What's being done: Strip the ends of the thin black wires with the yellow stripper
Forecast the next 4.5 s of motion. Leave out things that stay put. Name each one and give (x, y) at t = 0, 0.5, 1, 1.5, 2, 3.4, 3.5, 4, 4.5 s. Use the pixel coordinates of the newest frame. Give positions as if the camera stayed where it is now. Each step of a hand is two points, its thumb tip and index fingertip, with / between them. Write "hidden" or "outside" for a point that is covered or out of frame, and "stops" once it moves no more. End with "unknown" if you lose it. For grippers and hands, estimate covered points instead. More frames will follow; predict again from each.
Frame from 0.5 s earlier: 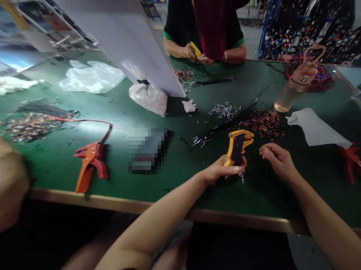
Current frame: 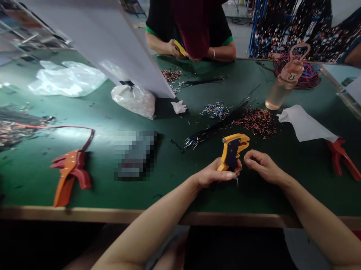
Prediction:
yellow and navy wire stripper: (232, 151) (232, 153) (219, 140) (221, 142) (221, 141) (231, 148) stops
thin black wire with blue and white tips: (238, 173) (238, 172) (231, 161) (237, 157) hidden (249, 157) (250, 158) (253, 159) (253, 159)
left hand: (234, 178)/(239, 170) (235, 181)/(239, 173) (227, 164)/(231, 158) (229, 165)/(238, 153) (230, 162)/(238, 147) (229, 174)/(245, 160) (231, 177)/(245, 161) (239, 175)/(238, 167) (240, 172)/(235, 170)
right hand: (242, 160)/(246, 166) (250, 163)/(251, 169) (286, 127)/(287, 140) (254, 146)/(251, 144) (248, 151)/(247, 156) (249, 157)/(243, 159) (248, 157)/(243, 160) (248, 158)/(245, 162) (249, 158)/(246, 164)

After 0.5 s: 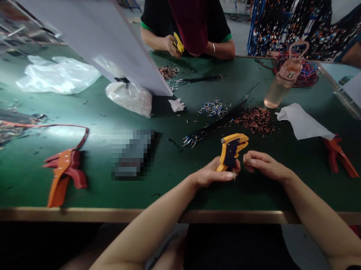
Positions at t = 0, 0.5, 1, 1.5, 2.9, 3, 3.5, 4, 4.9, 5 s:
yellow and navy wire stripper: (231, 151) (218, 138) (220, 140) (220, 139) (230, 146) (229, 146) (228, 147) (228, 147) (231, 137) (239, 136)
thin black wire with blue and white tips: (237, 170) (231, 159) (236, 155) hidden (249, 155) (249, 155) (252, 157) (252, 157) hidden hidden
left hand: (234, 178)/(239, 171) (226, 162)/(230, 156) (229, 163)/(237, 151) (229, 160)/(237, 145) (229, 172)/(244, 158) (230, 175)/(244, 159) (238, 172)/(237, 165) (239, 170)/(234, 168) (226, 170)/(246, 153) (228, 165)/(248, 157)
right hand: (249, 161)/(250, 167) (285, 125)/(286, 138) (253, 144)/(250, 142) (247, 149)/(246, 154) (248, 155)/(243, 157) (247, 155)/(243, 158) (248, 156)/(244, 160) (248, 156)/(245, 162) (235, 177)/(230, 179) (233, 177)/(230, 179)

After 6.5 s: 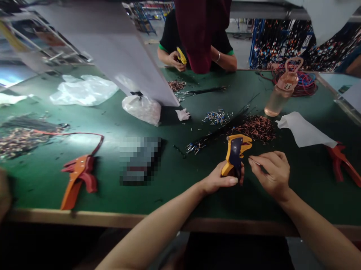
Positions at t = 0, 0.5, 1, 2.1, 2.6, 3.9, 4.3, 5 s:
yellow and navy wire stripper: (235, 152) (233, 152) (231, 153) (233, 154) (236, 157) (223, 146) (224, 146) (231, 151)
thin black wire with blue and white tips: (254, 161) (252, 163) (252, 165) (260, 151) (259, 151) (252, 154) (241, 162) (245, 162)
left hand: (237, 182)/(243, 168) (238, 179)/(240, 170) (242, 174)/(231, 178) (230, 185)/(245, 172) (232, 190)/(246, 176) (229, 174)/(240, 158) (228, 172)/(242, 157) (232, 180)/(244, 173)
right hand: (252, 159)/(249, 161) (250, 160)/(247, 164) (250, 162)/(247, 166) (264, 148)/(258, 156) (259, 149)/(257, 156) (253, 151)/(252, 160) (241, 163)/(243, 173) (244, 161)/(245, 167)

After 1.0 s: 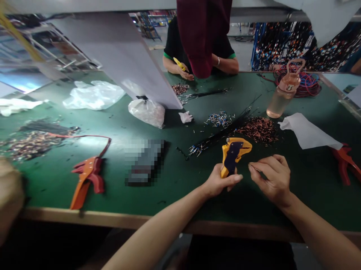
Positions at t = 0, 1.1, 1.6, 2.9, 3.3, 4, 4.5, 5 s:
yellow and navy wire stripper: (232, 155) (234, 156) (238, 160) (225, 149) (226, 149) (233, 154) (233, 154) (230, 151)
thin black wire with blue and white tips: (254, 168) (262, 153) (261, 153) (254, 156) (243, 165) (247, 164) (246, 164) (241, 166)
left hand: (244, 177)/(233, 180) (232, 188)/(247, 174) (234, 193)/(248, 179) (230, 176)/(242, 161) (230, 174)/(243, 159) (234, 183)/(246, 175) (235, 184)/(246, 176) (232, 178)/(241, 170)
right hand: (252, 164)/(249, 168) (266, 150)/(260, 159) (261, 152)/(259, 158) (255, 153)/(254, 162) (243, 165)/(245, 176) (246, 164)/(247, 169) (245, 165)/(249, 171) (276, 140)/(275, 147)

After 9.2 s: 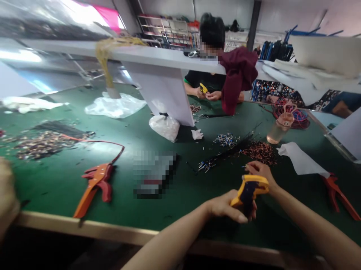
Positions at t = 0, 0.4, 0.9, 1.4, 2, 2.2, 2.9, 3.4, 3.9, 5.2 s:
yellow and navy wire stripper: (248, 193) (248, 193) (257, 208) (259, 208) (258, 204) (258, 204) (258, 202) (252, 192) (229, 165) (236, 166)
left hand: (245, 224)/(255, 211) (243, 226)/(254, 212) (249, 245)/(260, 230) (248, 245)/(261, 230) (248, 240)/(261, 228) (247, 243)/(259, 229) (248, 241)/(258, 227) (246, 227)/(256, 216) (231, 190)/(244, 178) (243, 188)/(250, 178)
right hand: (246, 165)/(245, 169) (237, 148)/(235, 148) (257, 164)/(249, 159) (239, 168)/(236, 161) (227, 156)/(223, 155) (215, 158)/(214, 158) (215, 154)/(216, 155) (229, 124)/(228, 127) unknown

